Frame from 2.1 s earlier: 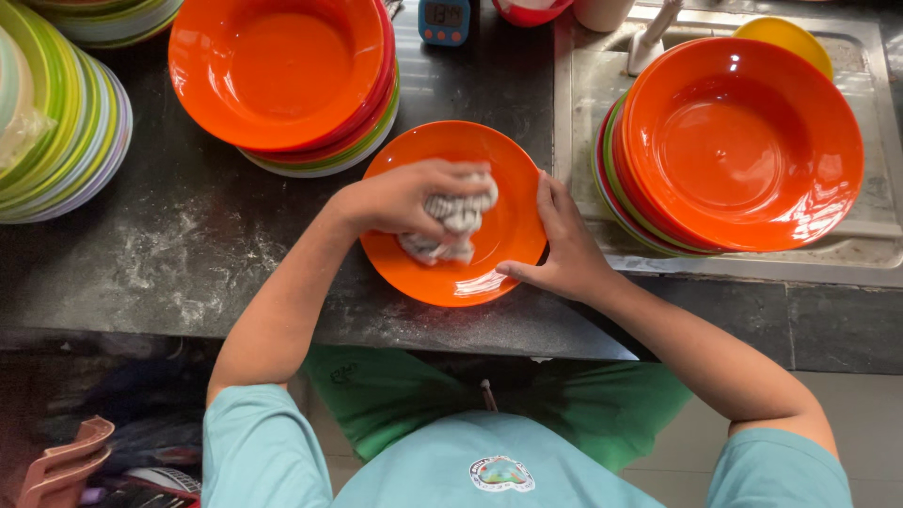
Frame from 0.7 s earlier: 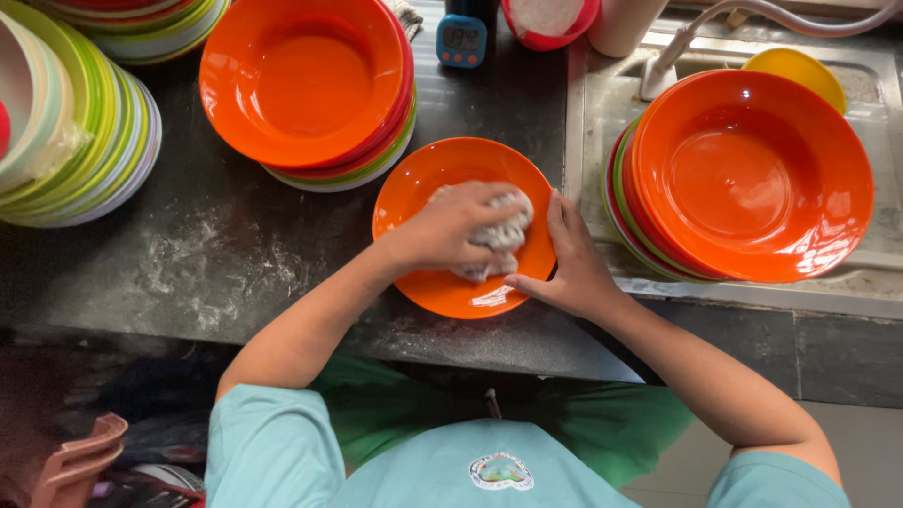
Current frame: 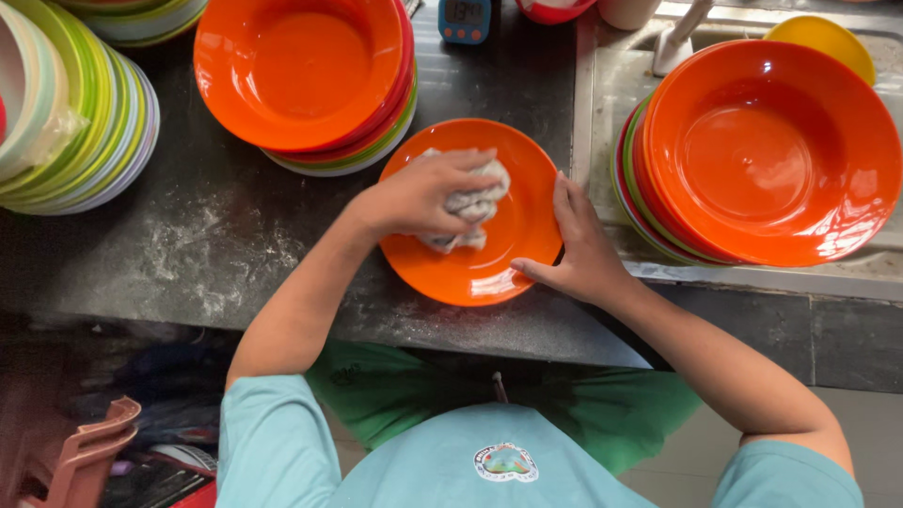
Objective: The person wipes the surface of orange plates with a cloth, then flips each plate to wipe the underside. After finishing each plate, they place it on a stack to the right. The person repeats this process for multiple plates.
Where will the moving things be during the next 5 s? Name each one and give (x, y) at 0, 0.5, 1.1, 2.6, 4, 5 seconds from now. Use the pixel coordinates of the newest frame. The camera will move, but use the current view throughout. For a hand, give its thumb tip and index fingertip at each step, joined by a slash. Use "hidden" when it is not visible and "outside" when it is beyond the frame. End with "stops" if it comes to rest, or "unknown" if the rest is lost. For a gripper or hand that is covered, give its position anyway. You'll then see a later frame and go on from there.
gray-white checked cloth: (467, 200) (494, 218) (472, 229) (493, 221) (470, 208) (482, 232)
left hand: (477, 244)/(510, 190) (495, 257)/(531, 205) (472, 262)/(517, 215) (487, 258)/(524, 211) (483, 240)/(509, 189) (478, 283)/(520, 212)

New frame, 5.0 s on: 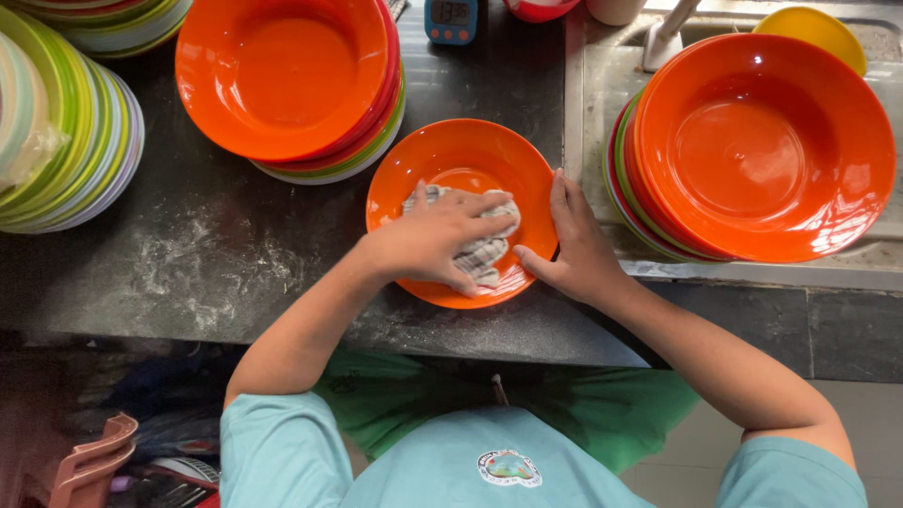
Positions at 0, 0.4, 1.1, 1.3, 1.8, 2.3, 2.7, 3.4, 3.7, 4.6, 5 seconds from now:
gray-white checked cloth: (470, 233) (490, 228) (490, 211) (461, 224) (471, 198) (490, 232) (488, 239) (490, 229) (462, 207) (475, 200) (473, 200)
left hand: (469, 285)/(508, 211) (481, 264)/(514, 213) (489, 254)/(517, 192) (469, 269)/(510, 210) (479, 238)/(500, 176) (482, 261)/(510, 203) (478, 265)/(512, 208) (485, 260)/(511, 202) (474, 242)/(495, 179) (482, 237)/(501, 174) (479, 238)/(498, 170)

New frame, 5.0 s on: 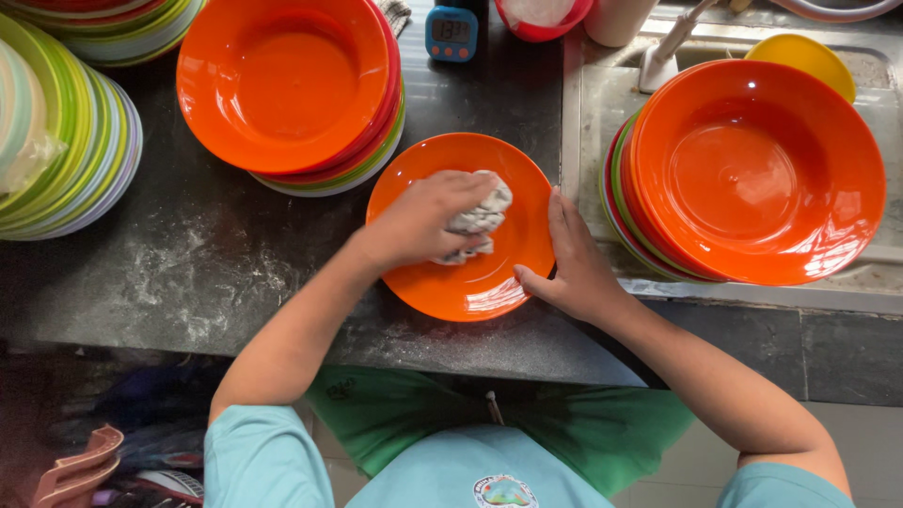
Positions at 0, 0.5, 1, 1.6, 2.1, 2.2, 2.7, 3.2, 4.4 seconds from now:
orange plastic plate: (461, 227) (459, 231) (471, 236) (494, 255) (465, 275) (426, 309) (461, 278) (497, 265) (480, 246)
gray-white checked cloth: (474, 214) (492, 231) (514, 243) (488, 311) (432, 290) (416, 293) (344, 303) (374, 252) (494, 174)
left hand: (479, 252)/(499, 186) (497, 264)/(512, 204) (515, 289)/(512, 212) (507, 339)/(481, 266) (451, 315)/(419, 258) (386, 299)/(391, 253) (382, 317)/(412, 274) (424, 263)/(353, 215) (493, 210)/(492, 139)
right hand: (519, 273)/(555, 189) (519, 272)/(551, 188) (551, 260)/(553, 215) (589, 317)/(584, 265) (536, 373)/(553, 328) (480, 393)/(475, 386) (513, 385)/(578, 276) (557, 264)/(586, 215) (479, 295)/(555, 171)

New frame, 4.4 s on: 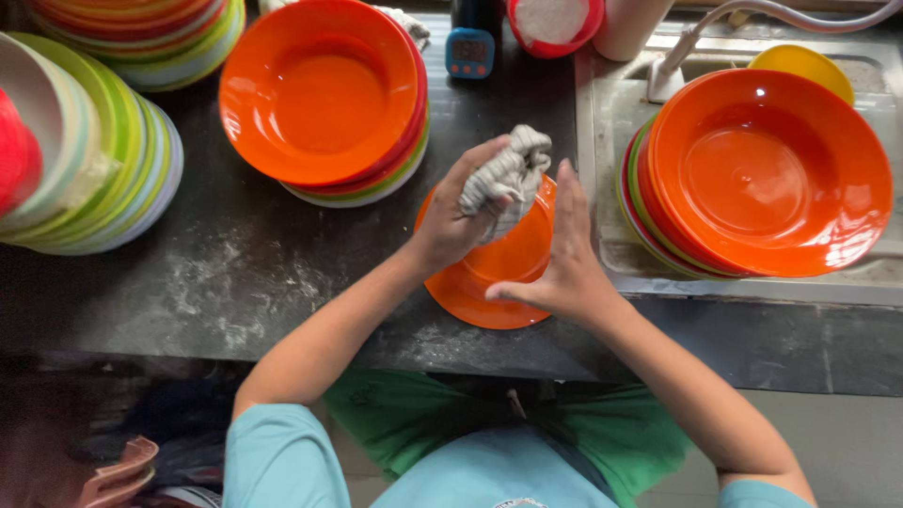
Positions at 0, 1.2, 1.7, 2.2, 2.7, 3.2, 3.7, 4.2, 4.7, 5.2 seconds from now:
gray-white checked cloth: (505, 175) (495, 192) (495, 256) (500, 240) (500, 221) (505, 216) (516, 211) (509, 221) (503, 231) (496, 238)
left hand: (506, 209)/(503, 144) (459, 283)/(487, 167) (460, 286)/(472, 153) (459, 282)/(468, 150) (458, 280)/(468, 149) (462, 275)/(471, 146) stops
right hand: (493, 292)/(563, 171) (518, 239)/(488, 202) (519, 284)/(489, 237) (538, 271)/(490, 213) (509, 251)/(483, 222) (513, 263)/(496, 225) (503, 245)/(511, 233) (500, 265)/(487, 221) (496, 275)/(477, 201) (500, 276)/(480, 209)

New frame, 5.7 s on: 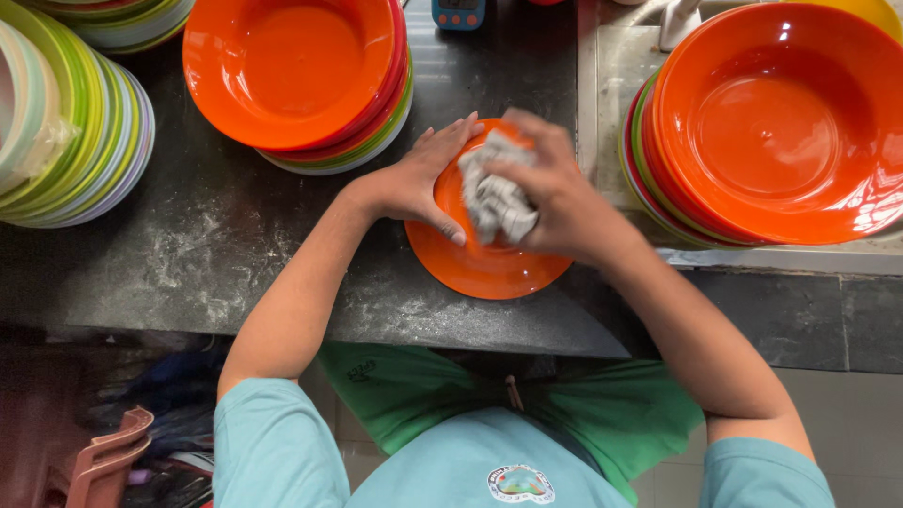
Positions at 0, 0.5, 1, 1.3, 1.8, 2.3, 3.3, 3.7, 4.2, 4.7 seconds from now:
gray-white checked cloth: (498, 188) (506, 172) (504, 163) (483, 196) (485, 204) (488, 199) (503, 179) (495, 179) (495, 210) (488, 212)
right hand: (502, 236)/(484, 171) (505, 222)/(490, 162) (523, 223)/(485, 164) (500, 239)/(467, 216) (478, 251)/(489, 219) (493, 239)/(469, 185) (542, 224)/(507, 156) (544, 205)/(499, 145) (541, 229)/(493, 212) (503, 241)/(493, 214)

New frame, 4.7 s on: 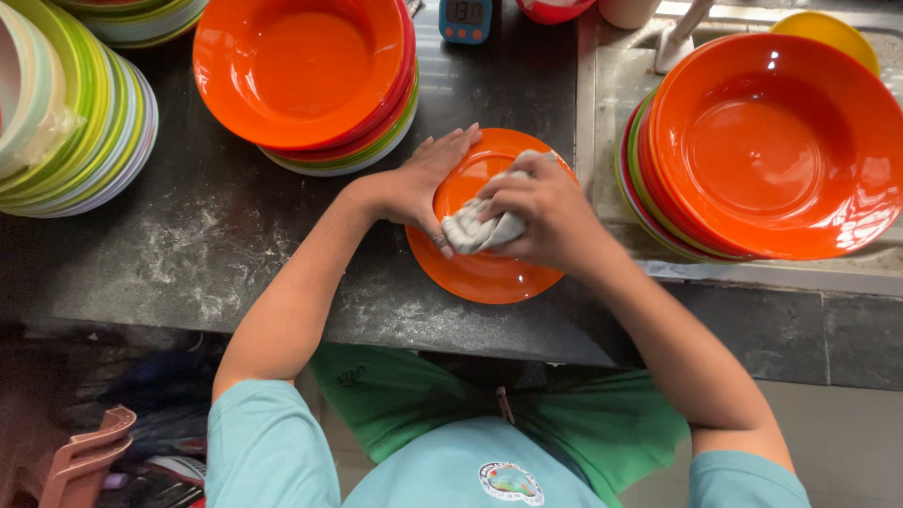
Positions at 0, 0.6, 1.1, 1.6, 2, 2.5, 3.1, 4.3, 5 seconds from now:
gray-white checked cloth: (490, 216) (529, 179) (516, 197) (501, 206) (485, 212) (483, 200) (514, 149) (496, 195) (521, 172)
right hand: (502, 244)/(495, 218) (522, 222)/(493, 204) (484, 257)/(486, 227) (479, 254)/(454, 216) (481, 252)/(477, 154) (493, 239)/(487, 154) (506, 201)/(496, 137) (476, 252)/(490, 220) (505, 217)/(503, 166)

